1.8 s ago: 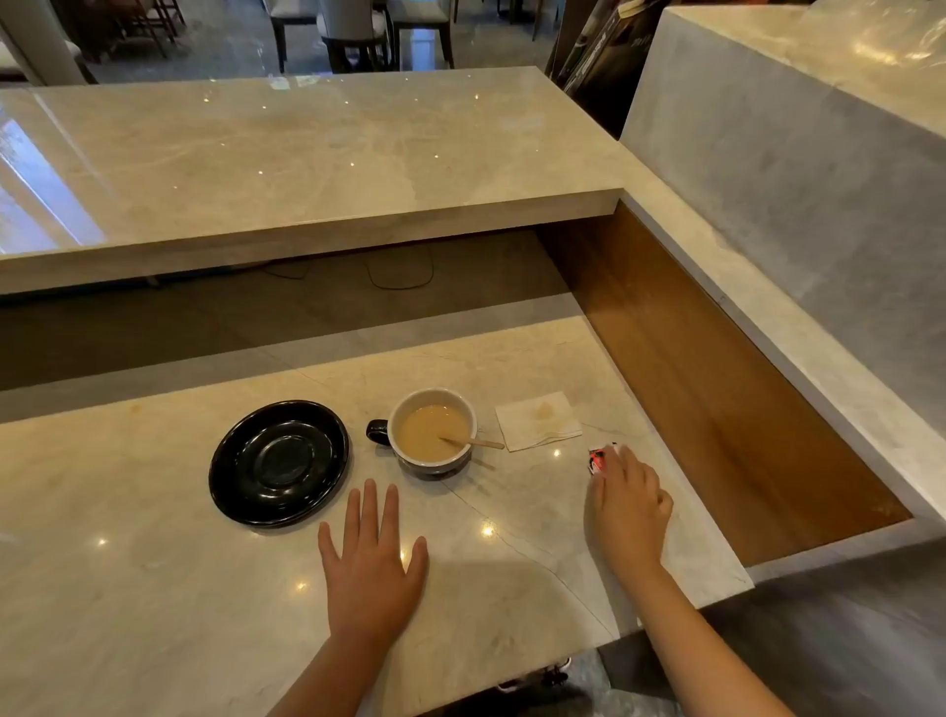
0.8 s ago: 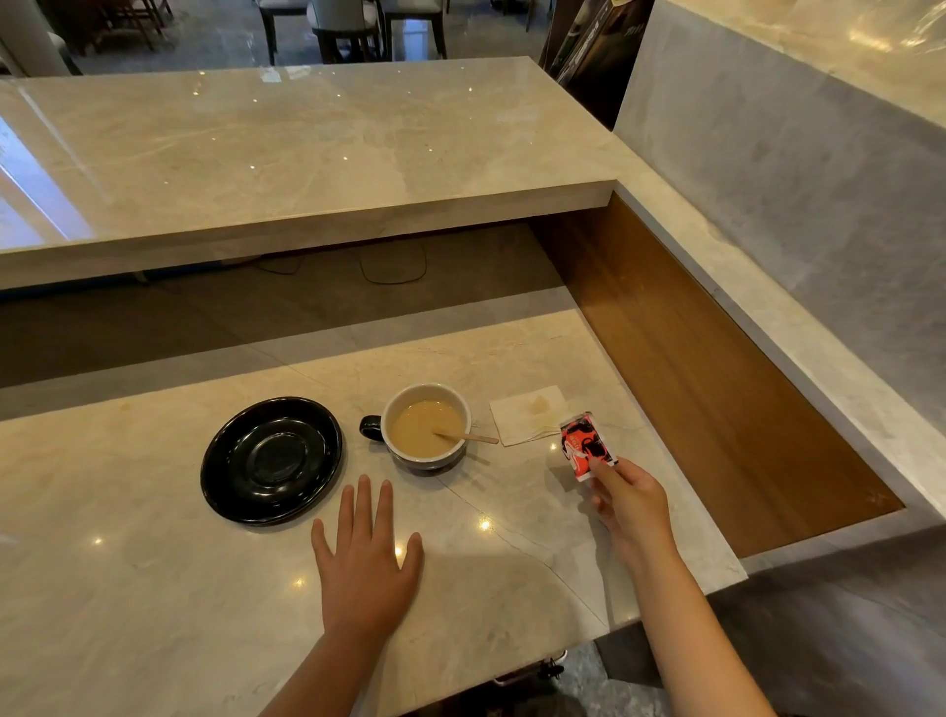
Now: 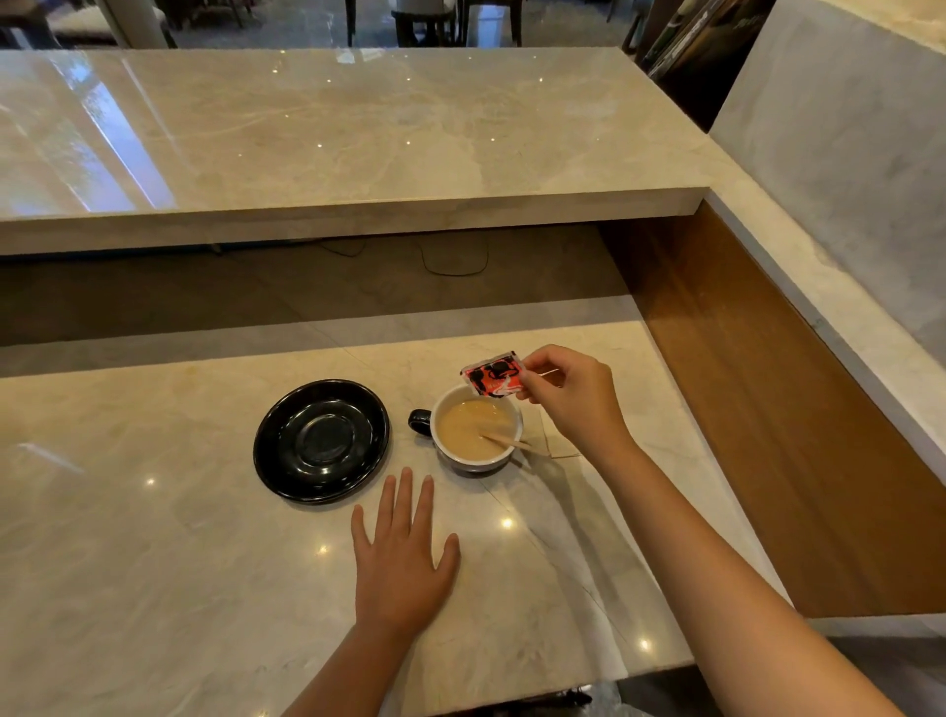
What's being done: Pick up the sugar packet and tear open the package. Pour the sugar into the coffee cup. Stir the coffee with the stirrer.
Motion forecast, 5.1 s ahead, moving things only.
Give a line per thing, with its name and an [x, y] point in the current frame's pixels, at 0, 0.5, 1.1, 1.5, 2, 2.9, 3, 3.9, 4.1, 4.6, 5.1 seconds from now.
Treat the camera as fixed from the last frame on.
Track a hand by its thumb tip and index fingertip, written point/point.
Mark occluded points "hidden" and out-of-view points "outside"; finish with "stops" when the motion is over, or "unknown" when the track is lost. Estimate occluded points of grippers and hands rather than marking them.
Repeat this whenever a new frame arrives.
red and black sugar packet: [495, 377] [487, 381] [596, 420] [663, 492] [657, 484] [669, 491] stops
wooden stirrer: [511, 442] [511, 442] [511, 442] [511, 442] [511, 442] [511, 442] [514, 444] [525, 430] [499, 449] [526, 417] [482, 434]
right hand: [521, 372]/[518, 372] [519, 374]/[514, 374] [608, 448]/[621, 442] [682, 510]/[681, 502] [652, 510]/[653, 474] [544, 456]/[561, 441] [523, 453]/[541, 446] [554, 431]/[541, 420] [531, 445]/[516, 434] [554, 415]/[543, 408] [518, 432]/[501, 423]

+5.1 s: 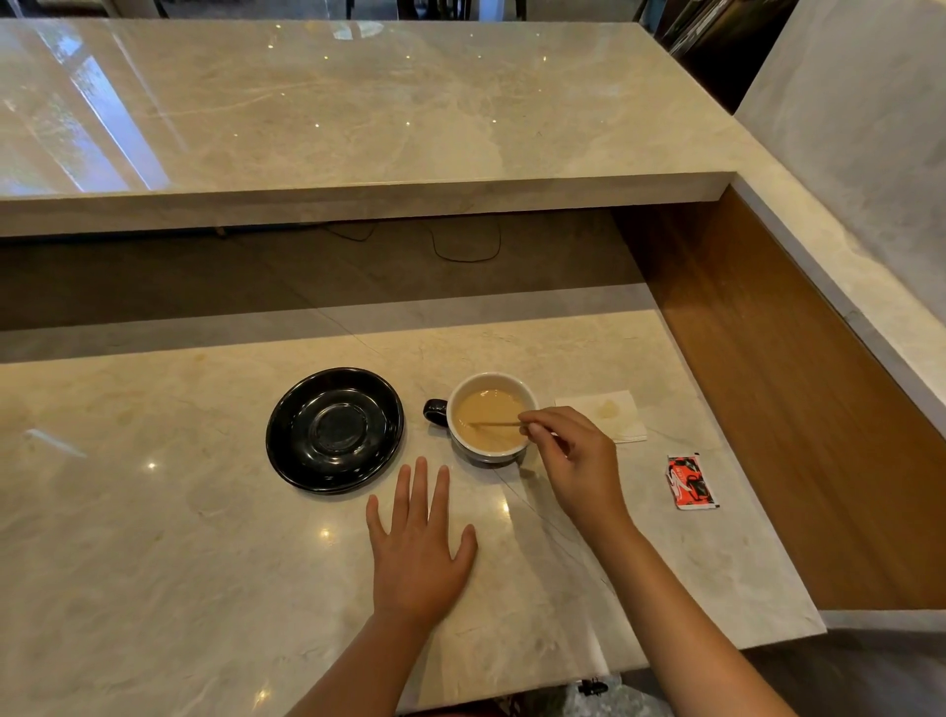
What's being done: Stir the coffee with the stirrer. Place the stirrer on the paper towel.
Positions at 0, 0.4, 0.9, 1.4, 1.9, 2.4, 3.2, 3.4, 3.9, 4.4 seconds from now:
wooden stirrer: [498, 424] [535, 409] [506, 426] [541, 418] [500, 430] [537, 422] [549, 433] [586, 427] [635, 421] [610, 450]
right hand: [537, 424]/[521, 414] [567, 413]/[554, 407] [543, 430]/[527, 420] [571, 423]/[561, 420] [535, 441]/[519, 430] [566, 431]/[553, 424] [608, 435]/[593, 427] [655, 441]/[641, 429] [675, 444]/[666, 425] [644, 534]/[632, 495]

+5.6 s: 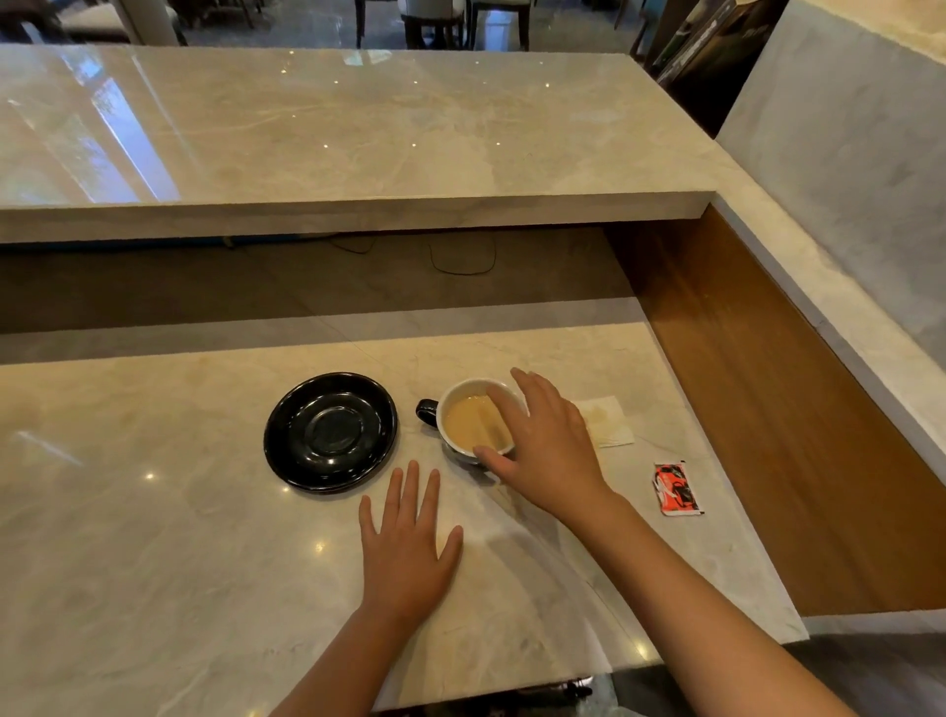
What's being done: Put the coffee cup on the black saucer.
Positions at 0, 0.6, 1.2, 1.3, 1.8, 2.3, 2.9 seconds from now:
black and white coffee cup: [480, 423] [475, 421] [416, 395] [381, 392] [325, 410] stops
right hand: [472, 450]/[489, 387] [455, 458]/[463, 379] [387, 436]/[401, 354] [358, 435]/[370, 351] [309, 451]/[312, 373] [316, 457]/[315, 361] [314, 454]/[320, 376]

